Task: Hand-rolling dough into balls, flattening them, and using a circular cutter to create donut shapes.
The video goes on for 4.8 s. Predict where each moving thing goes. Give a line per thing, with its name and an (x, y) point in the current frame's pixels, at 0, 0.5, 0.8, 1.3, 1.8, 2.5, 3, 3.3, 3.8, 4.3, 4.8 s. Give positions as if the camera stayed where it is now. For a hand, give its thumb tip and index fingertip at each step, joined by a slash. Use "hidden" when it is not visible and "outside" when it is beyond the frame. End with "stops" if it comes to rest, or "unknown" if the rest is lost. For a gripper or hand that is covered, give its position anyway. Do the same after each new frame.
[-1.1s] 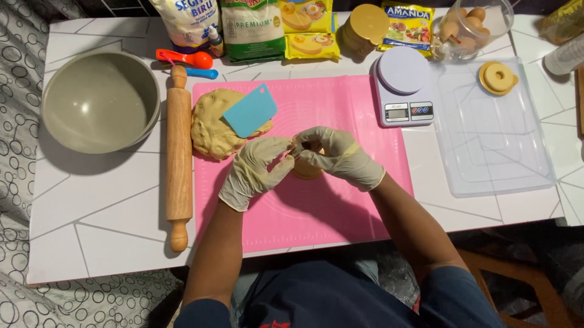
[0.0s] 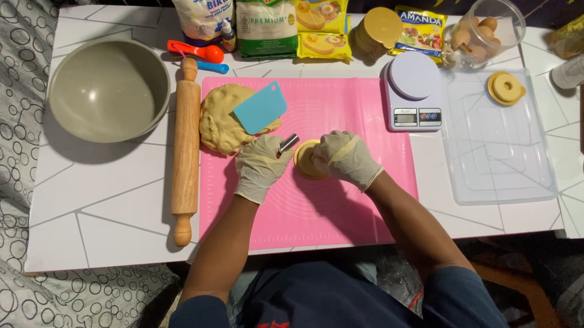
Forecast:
small metal tube cutter: (288, 143) (288, 142) (288, 143) (288, 143) (284, 140) (304, 122) (321, 107) (372, 95) stops
small dough scrap: hidden hidden hidden (321, 153) (314, 132) hidden hidden hidden hidden hidden hidden
left hand: (292, 153)/(281, 148) (294, 151)/(282, 148) (294, 152)/(282, 148) (292, 152)/(281, 148) (285, 147)/(276, 149) (284, 153)/(275, 148) (287, 143)/(282, 122) (293, 144)/(282, 130) (294, 157)/(281, 136) (305, 169)/(292, 143) (302, 173)/(295, 153)
right hand: (320, 162)/(329, 160) (320, 159)/(327, 160) (318, 160)/(327, 159) (322, 154)/(322, 152) (311, 132)/(310, 131) (244, 135)/(248, 132) (316, 118)/(314, 105) (364, 98)/(364, 83) (360, 125)/(354, 116) (340, 170)/(334, 162) (340, 160)/(340, 160)

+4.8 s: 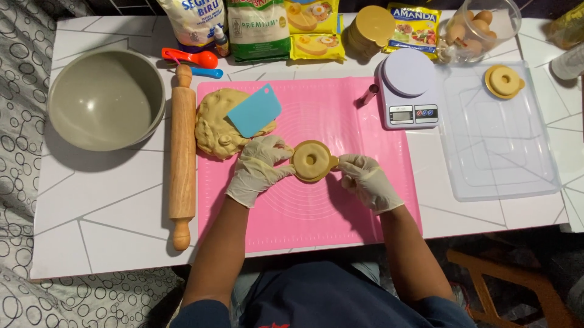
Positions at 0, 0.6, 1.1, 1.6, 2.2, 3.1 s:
dough ring on gold cardboard disc: (311, 160) (315, 150) (320, 132) (319, 134) (325, 137) (460, 94)
left hand: (300, 175)/(292, 155) (303, 163)/(298, 145) (303, 142)/(298, 129) (305, 143)/(298, 130) (306, 147)/(298, 135) (294, 158)/(297, 154)
right hand: (336, 161)/(336, 161) (336, 148)/(334, 141) (344, 131)/(340, 122) (342, 132)/(340, 122) (348, 134)/(345, 125) (483, 97)/(484, 95)

